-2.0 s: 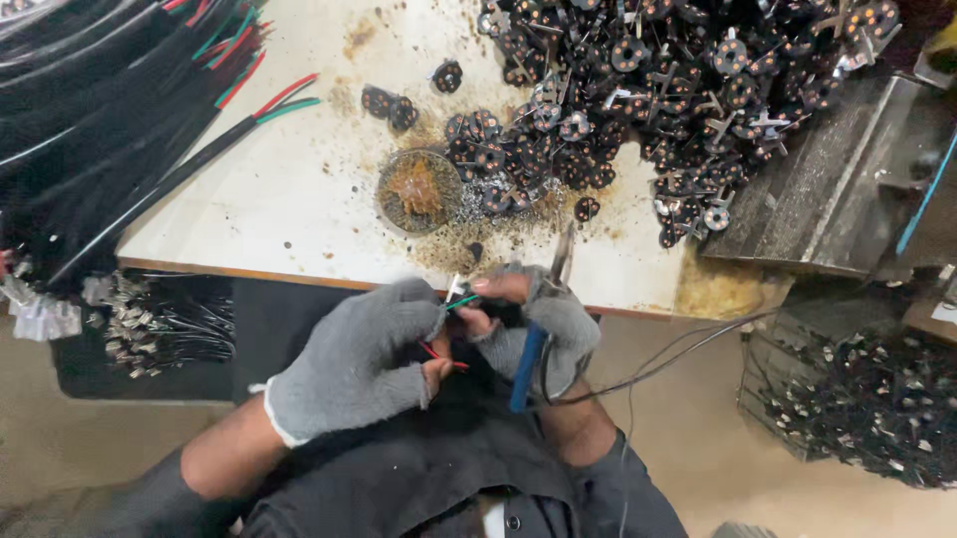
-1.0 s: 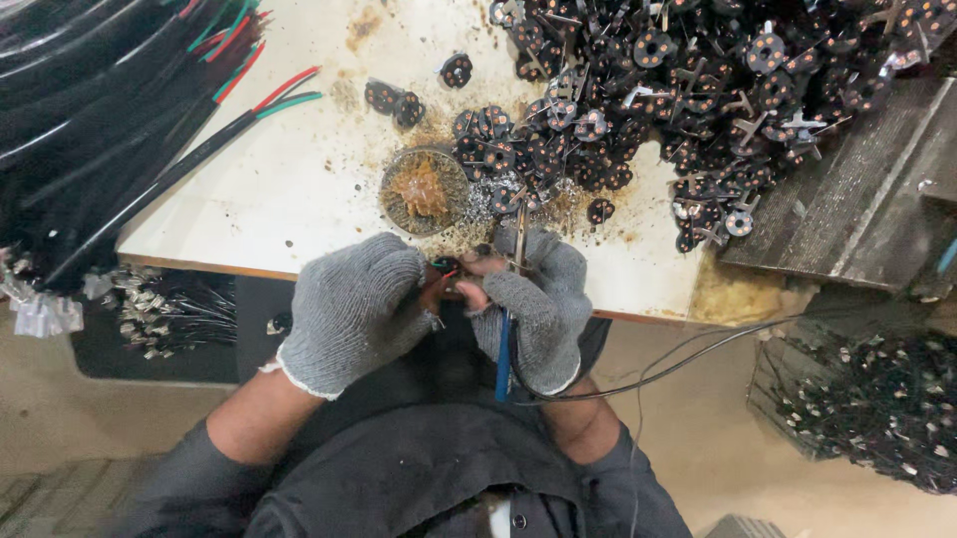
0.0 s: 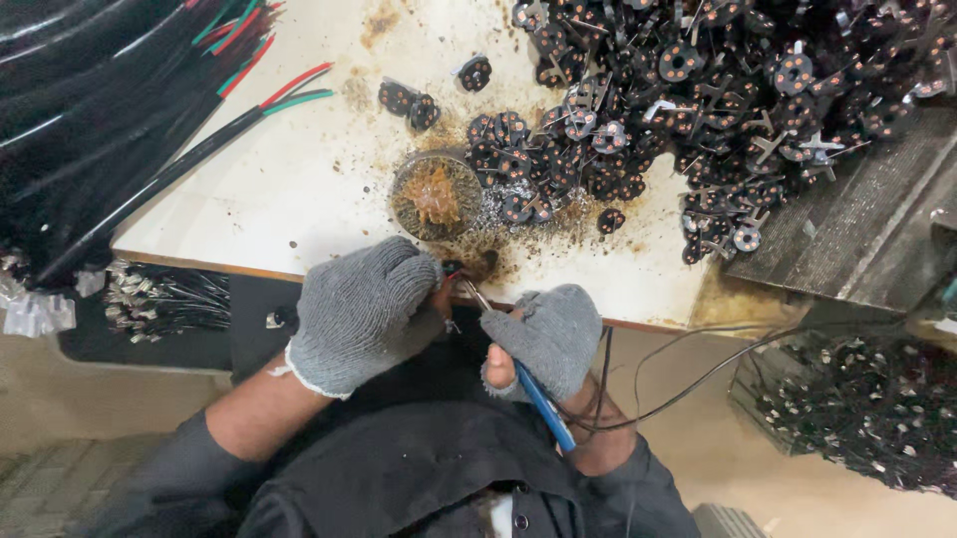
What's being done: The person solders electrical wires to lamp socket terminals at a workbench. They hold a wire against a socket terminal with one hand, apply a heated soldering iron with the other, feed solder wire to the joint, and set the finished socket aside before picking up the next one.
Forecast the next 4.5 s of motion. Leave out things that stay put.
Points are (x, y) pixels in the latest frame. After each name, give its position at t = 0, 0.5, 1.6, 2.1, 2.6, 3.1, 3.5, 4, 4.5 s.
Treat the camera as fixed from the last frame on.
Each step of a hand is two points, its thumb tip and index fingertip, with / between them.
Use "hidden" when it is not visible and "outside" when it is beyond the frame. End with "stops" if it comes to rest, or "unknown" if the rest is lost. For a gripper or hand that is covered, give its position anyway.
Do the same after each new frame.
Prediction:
blue-handled soldering iron: (519, 363) (523, 361) (533, 360) (526, 364) (527, 361) (529, 360) (527, 360) (551, 330) (526, 283)
left hand: (447, 294)/(420, 295) (449, 290)/(424, 292) (452, 290)/(430, 289) (453, 287)/(428, 290) (451, 285)/(428, 287) (451, 284)/(427, 291) (452, 282)/(427, 288) (451, 264)/(428, 269) (453, 256)/(436, 251)
right hand: (485, 343)/(486, 322) (490, 341)/(492, 318) (508, 353)/(513, 329) (494, 346)/(498, 326) (495, 342)/(497, 322) (495, 339)/(498, 319) (496, 341)/(496, 316) (508, 332)/(522, 289) (474, 264)/(489, 255)

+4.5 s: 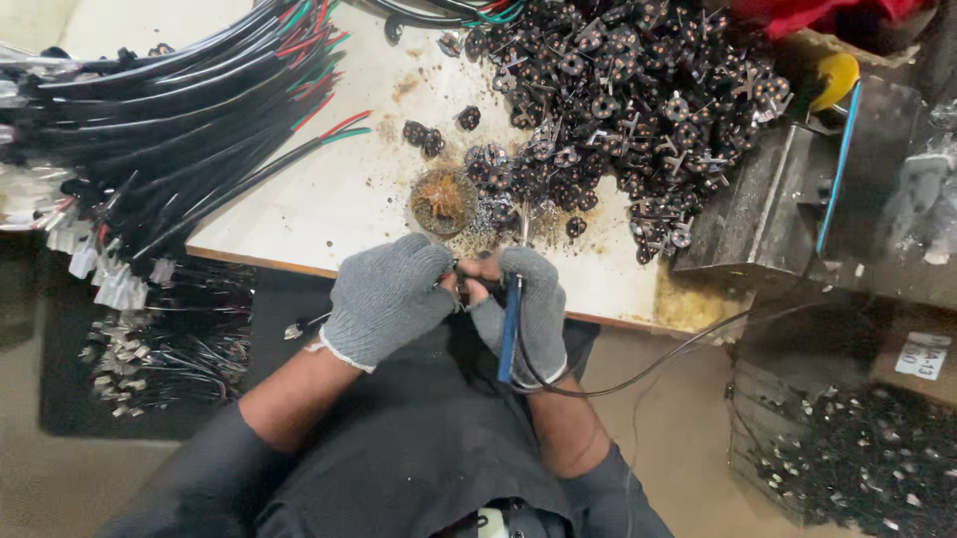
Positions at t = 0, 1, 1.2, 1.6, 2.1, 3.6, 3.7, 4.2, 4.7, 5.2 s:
blue-handled soldering iron: (514, 296) (505, 301) (503, 297) (539, 286) (536, 284) (580, 318) (552, 325) (522, 322) (539, 305) (546, 312)
black cable with red and green wires: (452, 279) (450, 283) (389, 292) outside outside hidden hidden hidden hidden hidden
left hand: (451, 279)/(436, 276) (444, 283)/(437, 268) (369, 325)/(366, 293) (446, 103)/outside outside (433, 346)/(426, 323) (442, 349)/(428, 314) (456, 320)/(440, 305) (440, 324)/(444, 310) (447, 323)/(444, 306)
right hand: (469, 282)/(482, 274) (464, 277)/(472, 264) (466, 281)/(475, 270) (490, 262)/(530, 251) (489, 261)/(519, 250) (533, 286)/(547, 284) (505, 298)/(515, 296) (472, 297)/(474, 295) (471, 303)/(512, 285) (494, 306)/(533, 286)

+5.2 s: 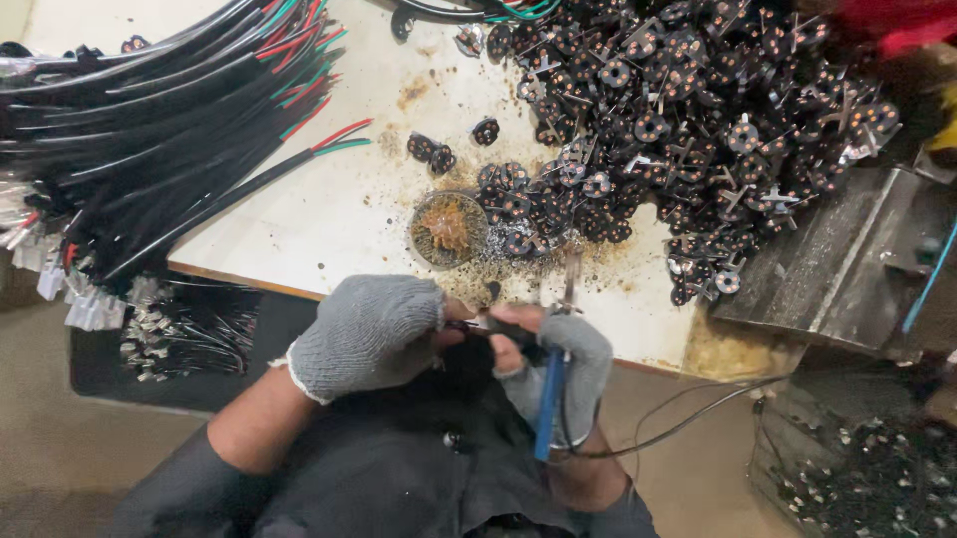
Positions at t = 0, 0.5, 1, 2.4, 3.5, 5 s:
blue-handled soldering iron: (558, 353) (534, 329) (571, 346) (553, 360) (563, 352) (568, 363)
black cable with red and green wires: (221, 202) (221, 202) (221, 202) (414, 336) (458, 315) (452, 350)
round black lamp socket: (471, 324) (457, 330) (479, 305) stops
left hand: (451, 344)/(449, 325) (445, 361)/(449, 330) (458, 347)/(466, 309) (418, 346)/(401, 333) (441, 347)/(452, 326) (449, 368)/(443, 349)
right hand: (500, 339)/(546, 321) (499, 302)/(516, 305) (522, 321)/(553, 318) (466, 363)/(547, 331) (485, 330)/(537, 319) (484, 371)/(500, 343)

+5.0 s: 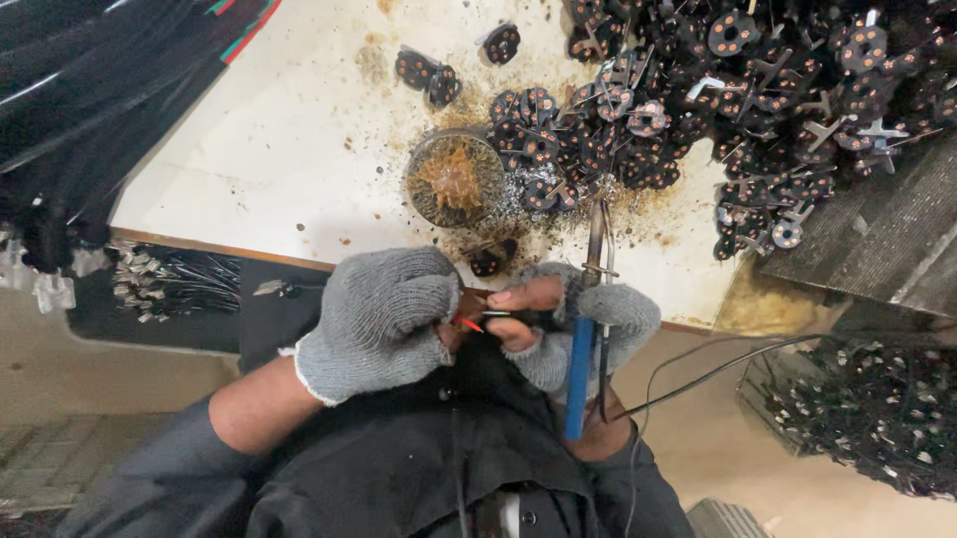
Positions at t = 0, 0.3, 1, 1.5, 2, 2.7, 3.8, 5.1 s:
blue-handled soldering iron: (586, 317) (588, 316) (579, 333) (570, 302) (555, 306) (533, 299) (525, 299) (536, 361)
black cable with red and green wires: (461, 315) (462, 313) (453, 307) (362, 205) (367, 208) (415, 282) (428, 281) (440, 284)
round black lamp socket: (484, 263) (484, 263) (484, 263) (484, 263) (484, 263) (468, 256) stops
left hand: (457, 329)/(450, 309) (455, 331)/(457, 309) (476, 317)/(449, 307) (402, 207)/(385, 209) (405, 209)/(383, 206) (430, 299)/(422, 277) (431, 304)/(420, 273) (442, 302)/(435, 269)
right hand: (494, 327)/(511, 294) (496, 309)/(513, 300) (498, 310)/(508, 301) (504, 266)/(550, 271) (479, 296)/(517, 295) (462, 279)/(493, 271) (471, 276)/(488, 276) (504, 340)/(501, 314)

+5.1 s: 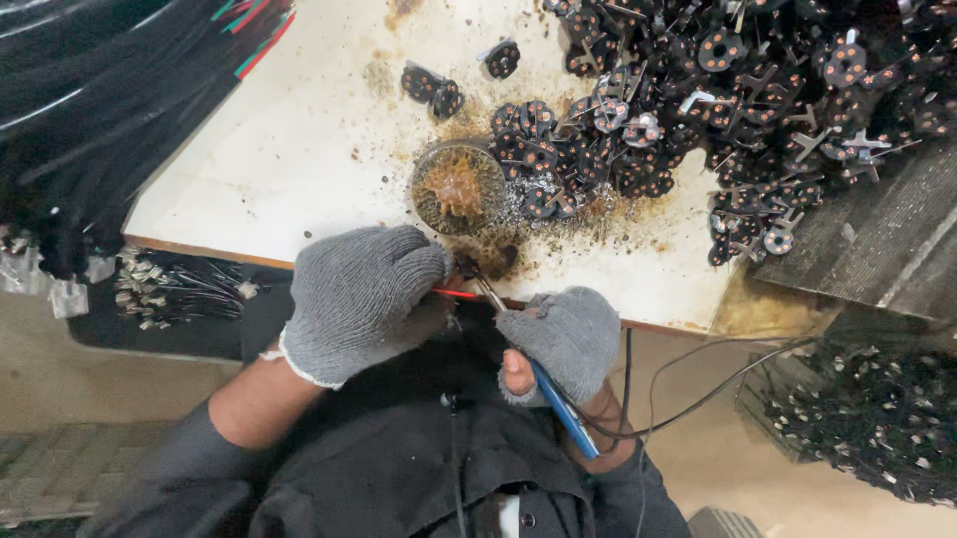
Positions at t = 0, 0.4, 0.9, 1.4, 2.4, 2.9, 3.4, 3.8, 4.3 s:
blue-handled soldering iron: (535, 366) (529, 366) (530, 366) (525, 369) (526, 369) (534, 362) (527, 356) (519, 356) (517, 355)
right hand: (504, 345)/(501, 320) (502, 345)/(495, 334) (498, 352)/(498, 332) (496, 366)/(489, 336) (496, 356)/(489, 335) (501, 341)/(504, 316) (490, 341)/(495, 318) (483, 342)/(484, 320) (483, 329)/(482, 320)

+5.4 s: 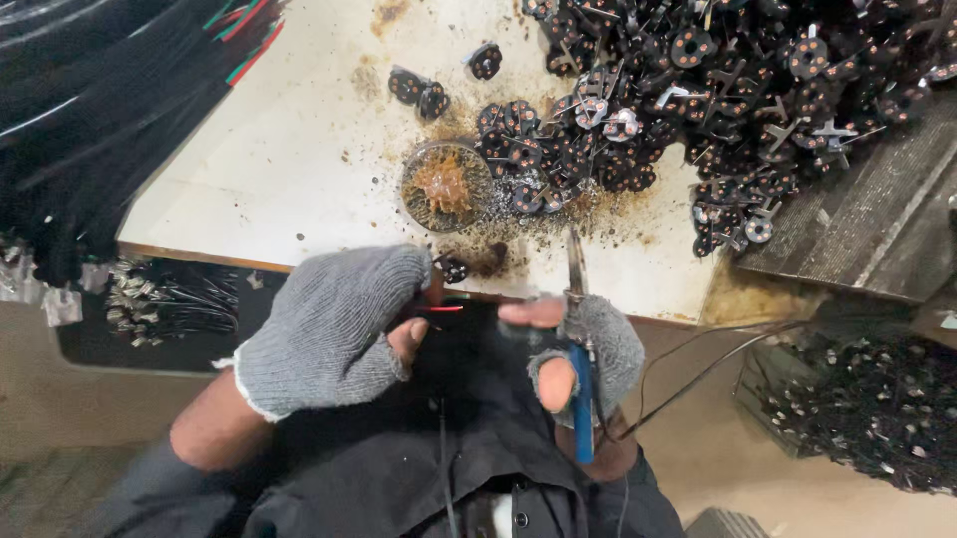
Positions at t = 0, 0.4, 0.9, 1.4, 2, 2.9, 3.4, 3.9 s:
blue-handled soldering iron: (579, 347) (545, 313) (551, 315) (563, 319) (566, 308) (519, 300) (518, 303) (538, 345)
black cable with red and green wires: (426, 306) (448, 299) (466, 291) (464, 299) (441, 297) stops
round black lamp socket: (452, 269) (457, 267) (479, 263) (476, 264) (455, 262) stops
left hand: (423, 329)/(425, 283) (434, 318)/(433, 301) (460, 312)/(448, 299) (450, 318)/(451, 305) (434, 317)/(436, 291) (432, 316)/(428, 286) (443, 309)/(426, 278) (444, 314)/(428, 279)
right hand: (550, 371)/(543, 314) (501, 297)/(509, 289) (475, 302)/(482, 293) (486, 313)/(555, 296) (490, 300)/(519, 284) (470, 283)/(486, 285) (471, 282)/(487, 287) (483, 358)/(506, 296)

